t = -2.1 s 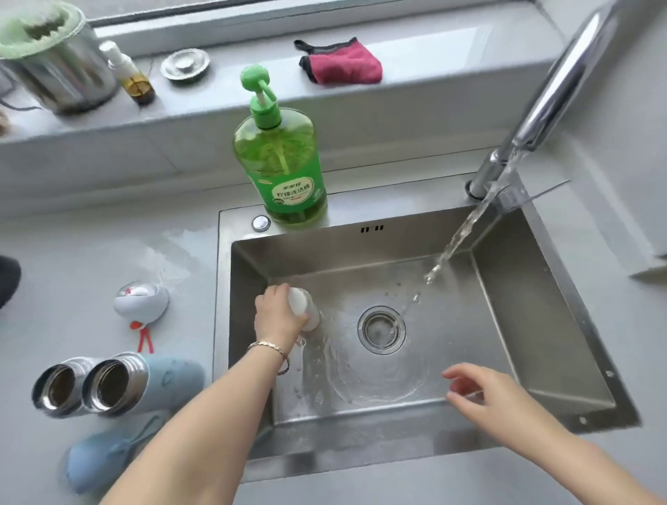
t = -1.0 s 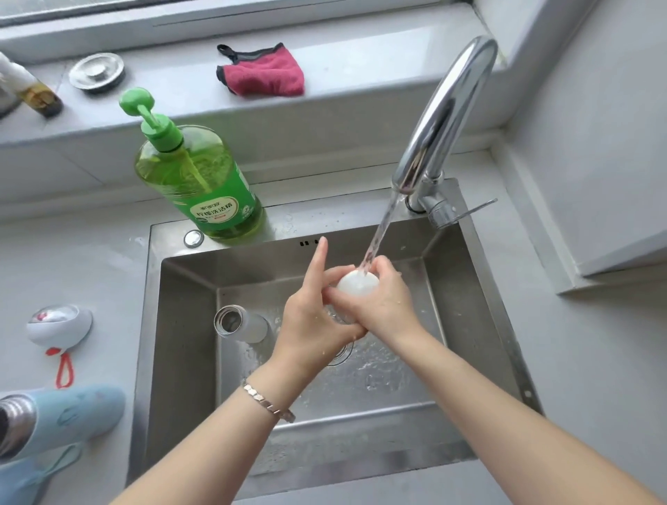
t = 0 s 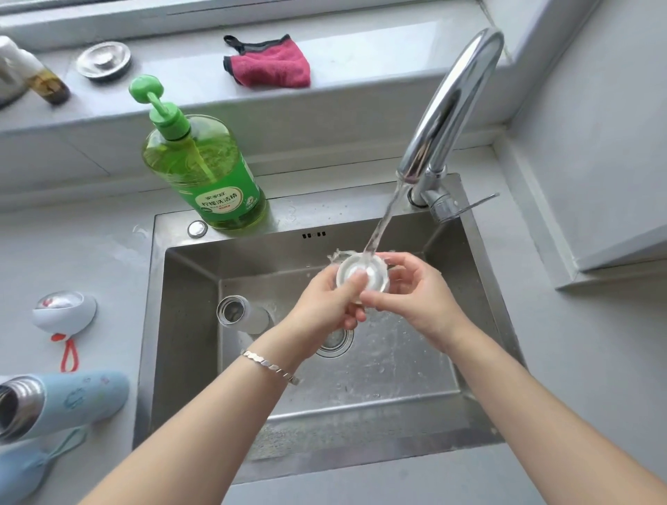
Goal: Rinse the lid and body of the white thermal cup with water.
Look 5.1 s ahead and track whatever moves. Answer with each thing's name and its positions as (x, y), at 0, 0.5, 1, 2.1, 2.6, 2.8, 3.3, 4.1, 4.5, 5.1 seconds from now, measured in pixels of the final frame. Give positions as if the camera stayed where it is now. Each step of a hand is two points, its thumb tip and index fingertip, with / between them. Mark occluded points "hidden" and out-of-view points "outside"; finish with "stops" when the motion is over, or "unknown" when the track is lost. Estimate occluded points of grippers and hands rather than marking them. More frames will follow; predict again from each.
white round cup lid: (362, 276) (342, 276) (378, 289) (365, 268) (396, 370) (350, 376) (149, 431) (66, 491) stops
white thermal cup body: (244, 314) (244, 314) (244, 314) (244, 314) (244, 314) (244, 314) (244, 314) (244, 314) (237, 307) (302, 332)
left hand: (363, 267)/(371, 273) (310, 271)/(328, 266) (323, 280)/(336, 267) (273, 335)/(286, 321) (256, 390)/(268, 380) (251, 421)/(249, 398) (144, 491)/(89, 452) (157, 480)/(145, 447) (233, 332)/(240, 314) (270, 331)/(263, 289)
right hand: (358, 300)/(367, 262) (335, 308)/(344, 250) (383, 273)/(349, 285) (343, 298)/(362, 232) (379, 387)/(378, 313) (327, 408)/(319, 328) (86, 497)/(122, 390) (227, 426)/(225, 409) (331, 405)/(326, 391) (361, 366)/(361, 339)

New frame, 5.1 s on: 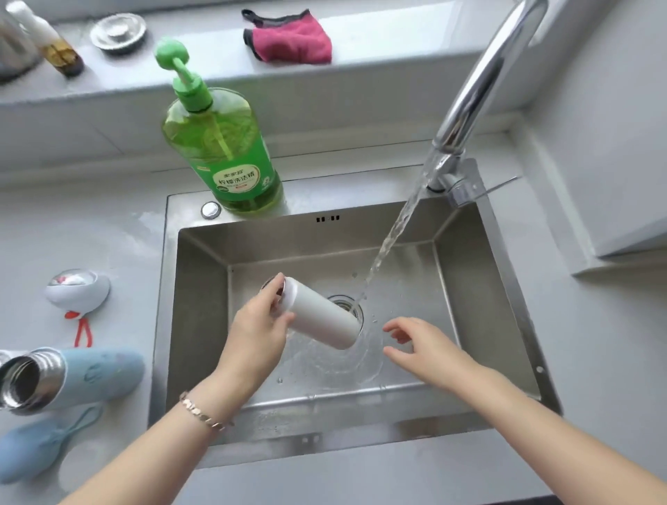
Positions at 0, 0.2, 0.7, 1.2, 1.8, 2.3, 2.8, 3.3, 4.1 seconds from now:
white thermal cup body: (318, 313) (361, 278) (406, 267) (349, 255) (338, 255) (322, 280) (351, 254) (409, 242) (424, 256)
left hand: (290, 309)/(283, 268) (327, 280)/(311, 230) (374, 260)/(364, 252) (340, 256)/(334, 249) (300, 262)/(303, 266) (279, 286)/(287, 296) (311, 263)/(312, 272) (329, 285)/(333, 282) (418, 243)/(390, 216)
right hand: (379, 346)/(378, 321) (375, 320)/(386, 258) (422, 301)/(429, 245) (348, 286)/(352, 233) (375, 216)/(373, 219) (357, 264)/(366, 221) (356, 241)/(384, 209) (396, 246)/(425, 193) (472, 239)/(460, 248)

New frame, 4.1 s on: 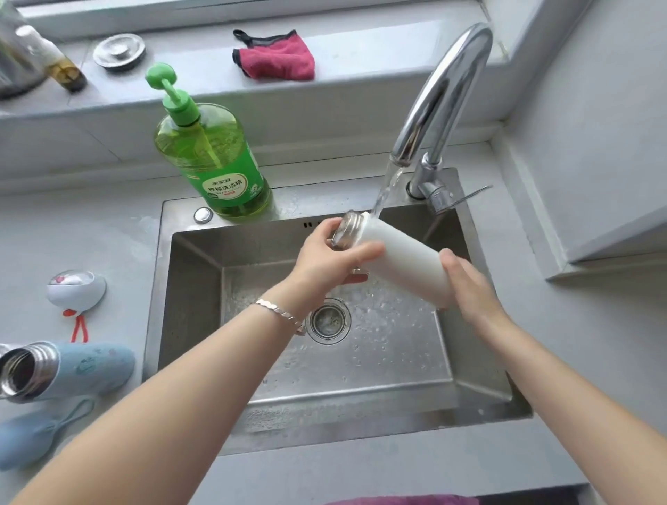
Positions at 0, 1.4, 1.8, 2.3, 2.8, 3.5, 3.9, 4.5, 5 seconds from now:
white thermal cup body: (398, 259) (358, 281) (372, 281) (400, 332) (415, 342) (356, 284) (363, 290) (358, 288) (357, 321)
left hand: (385, 247)/(361, 222) (277, 321)/(284, 327) (278, 329)/(285, 334) (266, 358)/(272, 366) (270, 367)/(278, 373) (263, 353)/(269, 359) (273, 350)/(279, 355) (356, 269)/(330, 239) (290, 289)/(310, 281)
right hand: (438, 243)/(431, 252) (339, 302)/(356, 256) (347, 301)/(368, 256) (413, 367)/(410, 329) (430, 371)/(429, 326) (333, 300)/(355, 259) (340, 306)/(361, 266) (340, 309)/(354, 266) (398, 284)/(398, 277)

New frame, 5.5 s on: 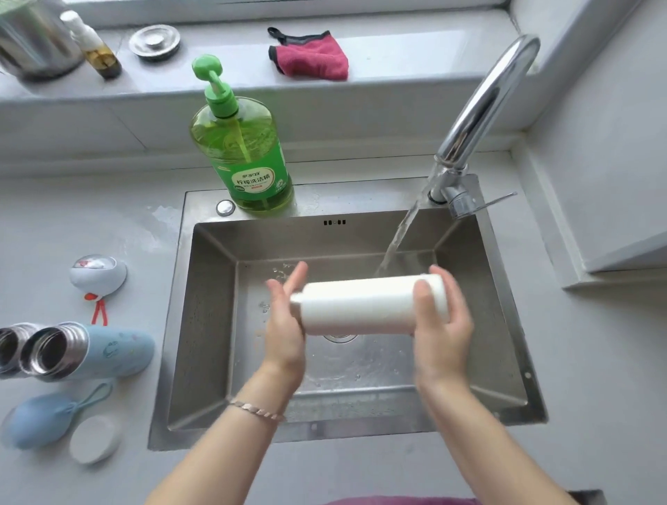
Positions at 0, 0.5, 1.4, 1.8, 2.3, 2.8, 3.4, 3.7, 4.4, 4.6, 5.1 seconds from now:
white thermal cup body: (370, 305) (403, 308) (398, 306) (382, 274) (380, 291) (398, 292) (429, 326) (411, 317) (386, 291) (375, 291) (333, 317)
left hand: (279, 277)/(312, 261) (316, 298)/(333, 297) (399, 295)/(376, 263) (400, 296)/(382, 246) (320, 321)/(300, 290) (304, 325)/(295, 306) (307, 340)/(309, 333) (302, 339)/(304, 331) (408, 294)/(395, 260) (400, 287)/(384, 259) (369, 293)/(352, 278)
right hand: (426, 279)/(430, 262) (433, 280)/(441, 243) (421, 315)/(419, 312) (359, 304)/(380, 258) (359, 299)/(382, 261) (374, 309)/(392, 273) (441, 349)/(442, 315) (387, 333)/(395, 288) (363, 314)/(384, 263) (441, 287)/(468, 240) (477, 216)/(507, 178)

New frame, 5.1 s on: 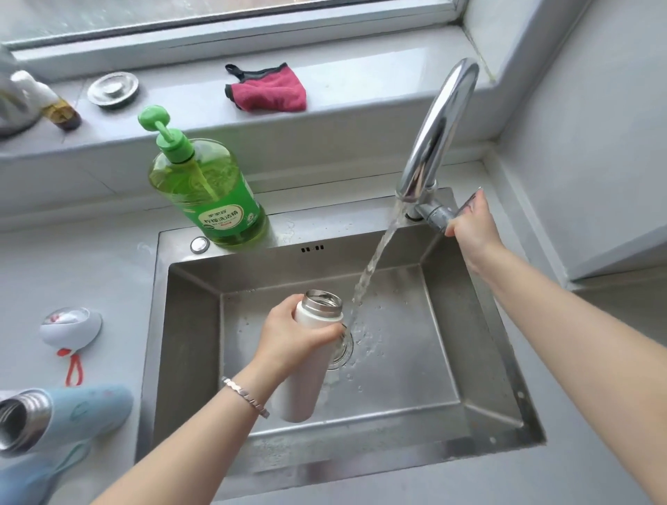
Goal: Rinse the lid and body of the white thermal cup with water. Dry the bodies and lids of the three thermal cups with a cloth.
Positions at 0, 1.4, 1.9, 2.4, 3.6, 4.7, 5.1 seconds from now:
white thermal cup body: (307, 356) (363, 384) (342, 392) (221, 351) (206, 282) (157, 484) outside
pink cloth with black trim: (268, 90) (268, 90) (268, 90) (268, 90) (283, 194) (249, 440) (240, 495)
left hand: (343, 327)/(325, 312) (190, 468)/(191, 466) (189, 432)/(194, 425) (183, 352)/(182, 352) (172, 264)/(174, 280) (100, 503)/outside outside
right hand: (450, 234)/(477, 192) (378, 416)/(368, 363) (360, 427)/(356, 377) (230, 393)/(212, 316) (270, 145)/(280, 148) (224, 489)/(220, 402) outside/(176, 481)

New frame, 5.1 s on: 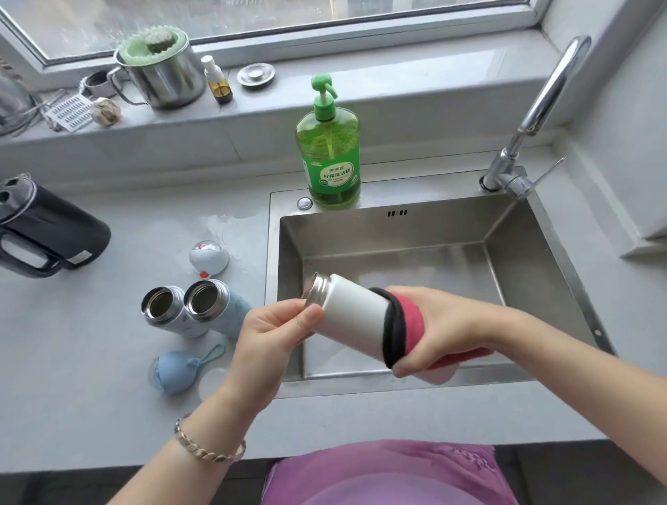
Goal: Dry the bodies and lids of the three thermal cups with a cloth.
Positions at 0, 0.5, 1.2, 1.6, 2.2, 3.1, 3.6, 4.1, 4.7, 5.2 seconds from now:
white thermal cup body: (360, 320) (362, 327) (365, 337) (362, 332) (395, 345) (358, 301) (370, 293) (358, 292) (377, 328) (105, 323)
pink cloth with black trim: (409, 328) (406, 335) (401, 338) (430, 346) (400, 315) (443, 341) (404, 329) (415, 345) (408, 315) (347, 295)
left hand: (333, 314)/(340, 311) (345, 283)/(353, 319) (329, 290)/(333, 327) (323, 285)/(334, 307) (346, 273)/(348, 314) (289, 249)/(306, 277) (327, 273)/(342, 297) (327, 253)/(304, 241) (396, 341)/(369, 288) (172, 317)/(89, 307)
right hand: (390, 366)/(365, 311) (388, 370)/(374, 311) (382, 380)/(368, 340) (411, 383)/(395, 338) (344, 274)/(352, 336) (387, 284)/(380, 335) (414, 279)/(395, 301) (396, 285)/(379, 304) (401, 248)/(343, 284) (337, 258)/(332, 282)

